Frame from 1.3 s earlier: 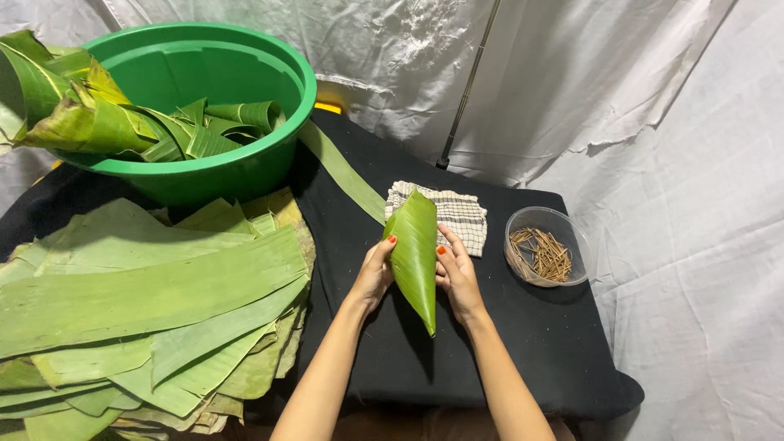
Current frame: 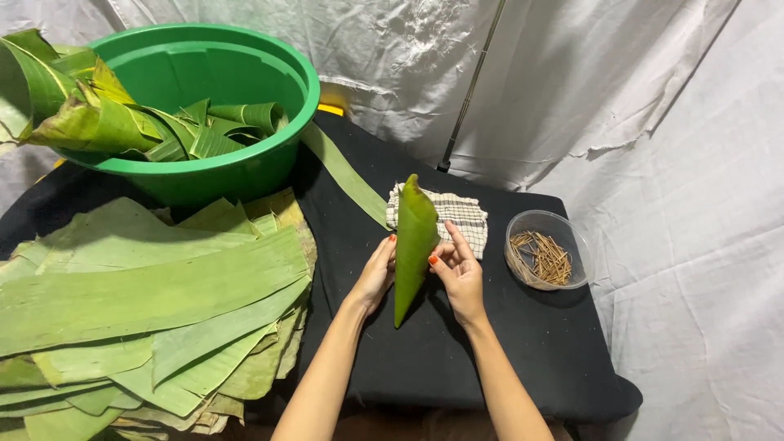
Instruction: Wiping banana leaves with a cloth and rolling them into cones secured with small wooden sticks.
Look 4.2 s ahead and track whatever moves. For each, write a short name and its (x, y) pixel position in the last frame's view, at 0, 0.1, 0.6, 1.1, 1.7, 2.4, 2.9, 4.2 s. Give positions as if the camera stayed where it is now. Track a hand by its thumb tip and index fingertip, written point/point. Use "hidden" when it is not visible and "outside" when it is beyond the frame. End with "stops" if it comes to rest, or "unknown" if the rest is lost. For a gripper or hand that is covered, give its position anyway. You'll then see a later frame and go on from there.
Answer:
rolled banana leaf cone: (414, 243) (414, 243) (413, 241) (414, 237) (421, 238) (401, 215) (241, 103) (184, 113)
left hand: (391, 238)/(404, 238) (396, 240)/(411, 240) (403, 243)/(410, 234) (394, 238)/(399, 225) (406, 245)/(402, 225) (395, 233)/(386, 212) (232, 147)/(204, 108) (183, 162)/(187, 144)
right hand: (428, 257)/(448, 222) (428, 256)/(449, 221) (420, 259)/(452, 223) (420, 260)/(450, 217) (422, 260)/(448, 223) (406, 247)/(427, 205) (258, 165)/(282, 100) (209, 153)/(203, 131)

